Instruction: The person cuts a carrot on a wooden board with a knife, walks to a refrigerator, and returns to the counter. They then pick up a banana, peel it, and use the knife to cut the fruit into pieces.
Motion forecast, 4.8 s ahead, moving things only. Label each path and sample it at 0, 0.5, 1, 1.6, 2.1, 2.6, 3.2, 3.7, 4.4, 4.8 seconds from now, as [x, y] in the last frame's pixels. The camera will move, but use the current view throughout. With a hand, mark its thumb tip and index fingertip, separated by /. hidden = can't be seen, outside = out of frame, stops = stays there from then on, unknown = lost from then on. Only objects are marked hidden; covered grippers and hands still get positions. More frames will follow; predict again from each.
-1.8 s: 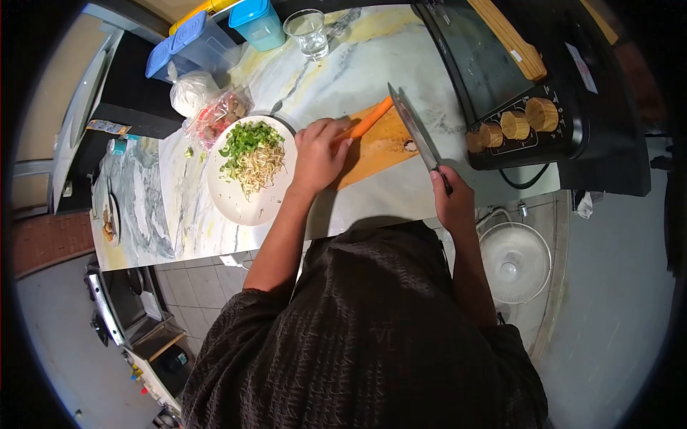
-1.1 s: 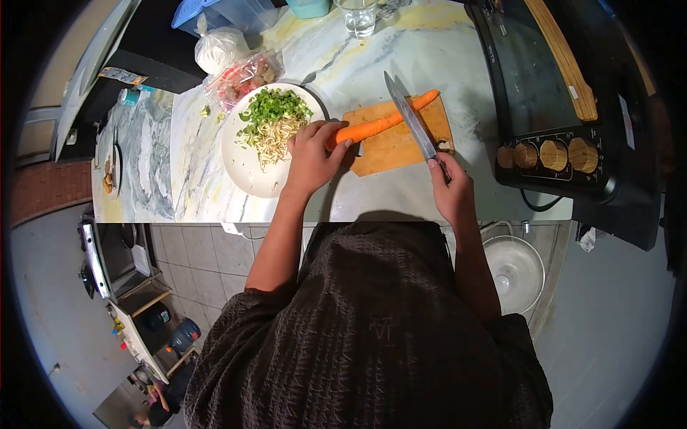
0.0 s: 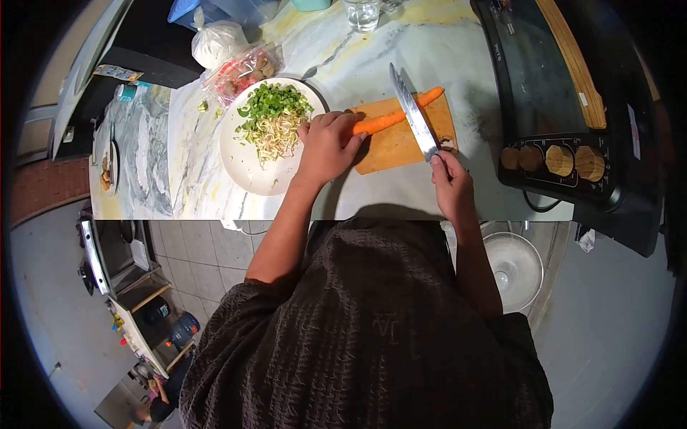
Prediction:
orange carrot: [384, 121] [413, 108] [405, 113] [392, 117] [335, 93] [337, 99] [338, 107] [346, 105] [363, 107] [367, 106]
kitchen knife with dark handle: [420, 125] [441, 142] [457, 146] [453, 135] [385, 149] [407, 143] [425, 142] [421, 148] [438, 138] [441, 134]
left hand: [365, 136]/[356, 120] [420, 133]/[403, 127] [405, 136]/[413, 121] [370, 137]/[362, 117] [324, 134]/[310, 122] [327, 136]/[315, 124] [323, 144]/[313, 131] [328, 142]/[319, 127] [343, 141]/[334, 125] [349, 140]/[340, 126]
right hand: [434, 158]/[434, 155] [455, 182]/[452, 177] [467, 184]/[467, 180] [459, 172]/[459, 163] [403, 186]/[403, 162] [419, 182]/[420, 154] [427, 186]/[432, 161] [424, 195]/[429, 172] [445, 183]/[450, 159] [450, 177]/[454, 153]

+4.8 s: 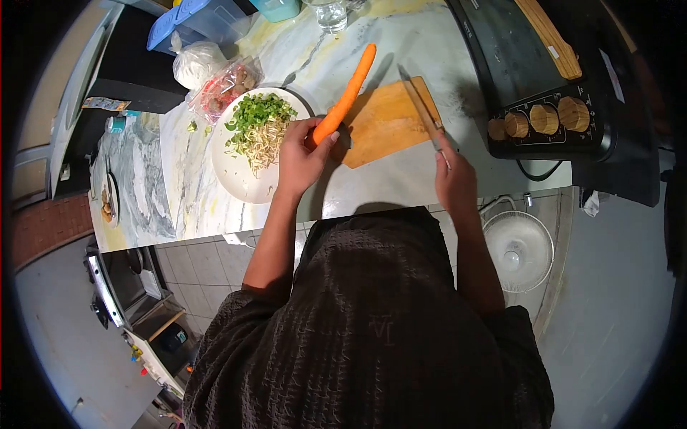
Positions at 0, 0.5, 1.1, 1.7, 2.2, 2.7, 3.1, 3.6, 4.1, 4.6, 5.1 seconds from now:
orange carrot: [347, 101] [349, 99] [366, 118] [367, 122] [357, 125] [359, 124] [362, 127] [361, 131] [360, 132] [352, 135] [353, 130]
kitchen knife with dark handle: [425, 118] [432, 116] [444, 109] [436, 107] [421, 105] [425, 113] [425, 113] [425, 113] [425, 113] [425, 113] [423, 107]
left hand: [334, 136]/[323, 124] [337, 137]/[325, 124] [345, 143]/[336, 126] [346, 149]/[334, 127] [335, 155]/[324, 136] [334, 145]/[324, 133] [328, 136]/[322, 126] [327, 144]/[322, 135] [324, 151]/[318, 144] [311, 153]/[306, 146] [323, 156]/[316, 142]
right hand: [440, 157]/[440, 133] [457, 154]/[452, 131] [462, 147]/[466, 124] [452, 150]/[462, 134] [432, 142]/[446, 122] [473, 220]/[472, 219] outside outside outside outside [435, 155]/[431, 156]

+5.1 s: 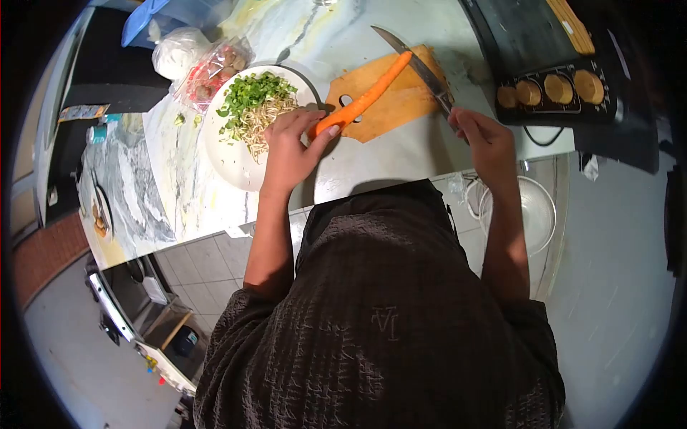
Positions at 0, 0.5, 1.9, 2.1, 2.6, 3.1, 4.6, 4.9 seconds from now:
orange carrot: [363, 102] [366, 98] [384, 95] [385, 94] [380, 98] [379, 96] [386, 91] [383, 91]
kitchen knife with dark handle: [427, 76] [423, 77] [410, 86] [409, 86] [411, 85] [410, 80] [379, 99] [378, 91]
left hand: [333, 132]/[324, 118] [344, 135]/[328, 115] [353, 132]/[345, 108] [354, 131]/[347, 107] [355, 132]/[347, 111] [346, 125]/[333, 106] [356, 122]/[344, 101] [355, 123]/[341, 102]
right hand: [455, 125]/[450, 125] [436, 111]/[451, 94] [437, 114]/[434, 115] [435, 116]/[433, 117] [436, 115]/[433, 114] [436, 114]/[433, 113] [395, 132]/[393, 134] [396, 133]/[394, 127]

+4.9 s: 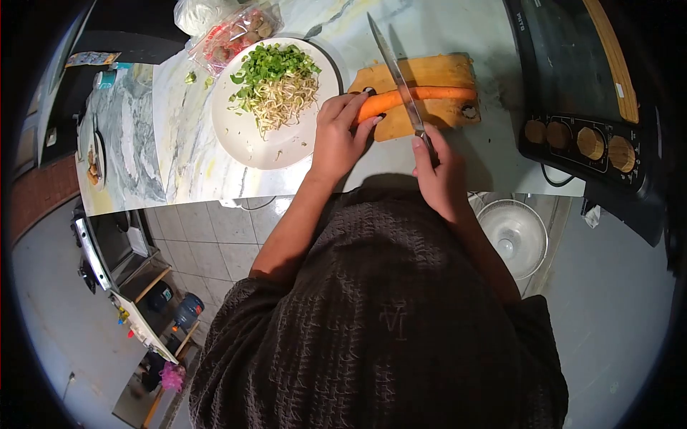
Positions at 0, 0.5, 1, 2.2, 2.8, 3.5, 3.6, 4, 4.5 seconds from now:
orange carrot: [412, 94] [408, 95] [406, 95] [415, 93] [410, 94] [400, 96] [396, 97] [411, 92] [411, 88]
kitchen knife with dark handle: [404, 89] [389, 101] [386, 100] [403, 90] [458, 86] [412, 93] [407, 92] [393, 93] [393, 94]
left hand: [375, 120]/[365, 95] [375, 121]/[364, 95] [376, 120]/[365, 96] [374, 119]/[364, 96] [370, 118]/[366, 95] [375, 122]/[360, 97] [376, 123]/[361, 99] [365, 119]/[364, 94] [361, 110]/[370, 97]
right hand: [416, 141]/[414, 133] [410, 149]/[409, 127] [405, 148]/[405, 126] [424, 129]/[424, 110] [466, 132]/[476, 115] [439, 135]/[431, 125] [435, 137]/[429, 128] [425, 139]/[420, 135] [420, 141]/[412, 138]

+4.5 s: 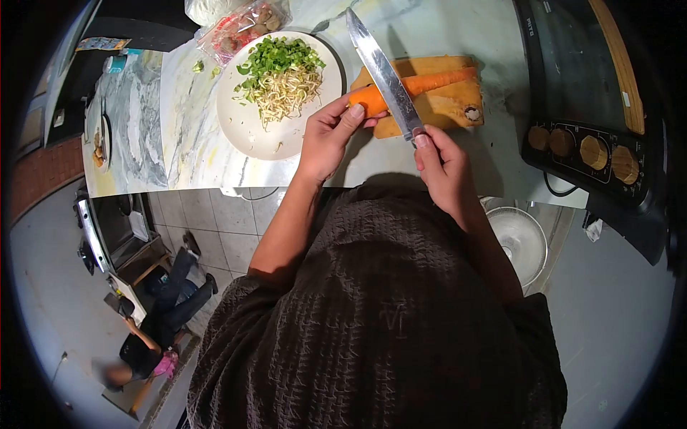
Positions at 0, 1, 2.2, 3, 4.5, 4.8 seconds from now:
orange carrot: [412, 86] [409, 82] [412, 82] [404, 73] [424, 90] [431, 89]
kitchen knife with dark handle: [394, 91] [395, 84] [379, 93] [376, 83] [452, 88] [462, 90]
left hand: [360, 105]/[372, 93] [360, 103]/[367, 90] [368, 111]/[372, 94] [376, 115]/[368, 88] [368, 109]/[370, 96] [377, 103]/[374, 95]
right hand: [418, 140]/[411, 136] [414, 141]/[408, 131] [409, 152]/[410, 122] [405, 144]/[407, 115] [463, 143]/[466, 123] [472, 147]/[476, 127]

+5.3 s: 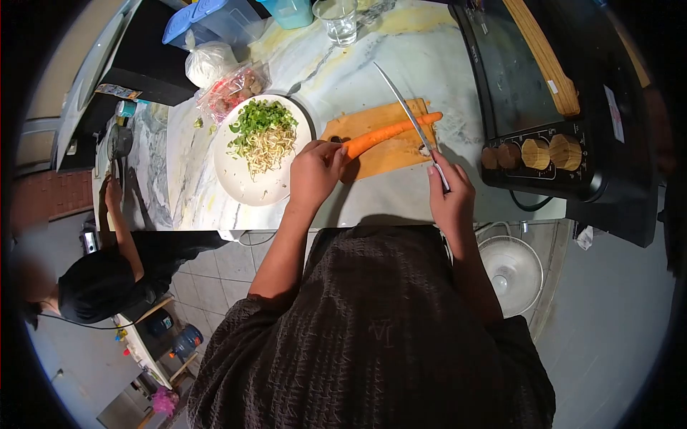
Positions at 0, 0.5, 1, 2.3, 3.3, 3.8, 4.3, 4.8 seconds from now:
orange carrot: [386, 132] [385, 132] [387, 132] [375, 124] [382, 122] [394, 121] stops
kitchen knife with dark handle: [416, 125] [412, 116] [405, 118] [413, 124] [458, 144] [453, 159] [481, 219] hidden
left hand: [342, 150]/[339, 149] [341, 151]/[339, 148] [345, 156]/[342, 149] [321, 144]/[320, 149] [335, 145]/[333, 144] [347, 174]/[341, 173] [481, 281]/[472, 275] [453, 423]/[455, 420]
right hand: [432, 169]/[434, 150] [432, 157]/[432, 140] [427, 157]/[426, 139] [432, 161]/[434, 144] [446, 188]/[461, 168] [436, 184]/[459, 174] [479, 319]/[488, 317] outside

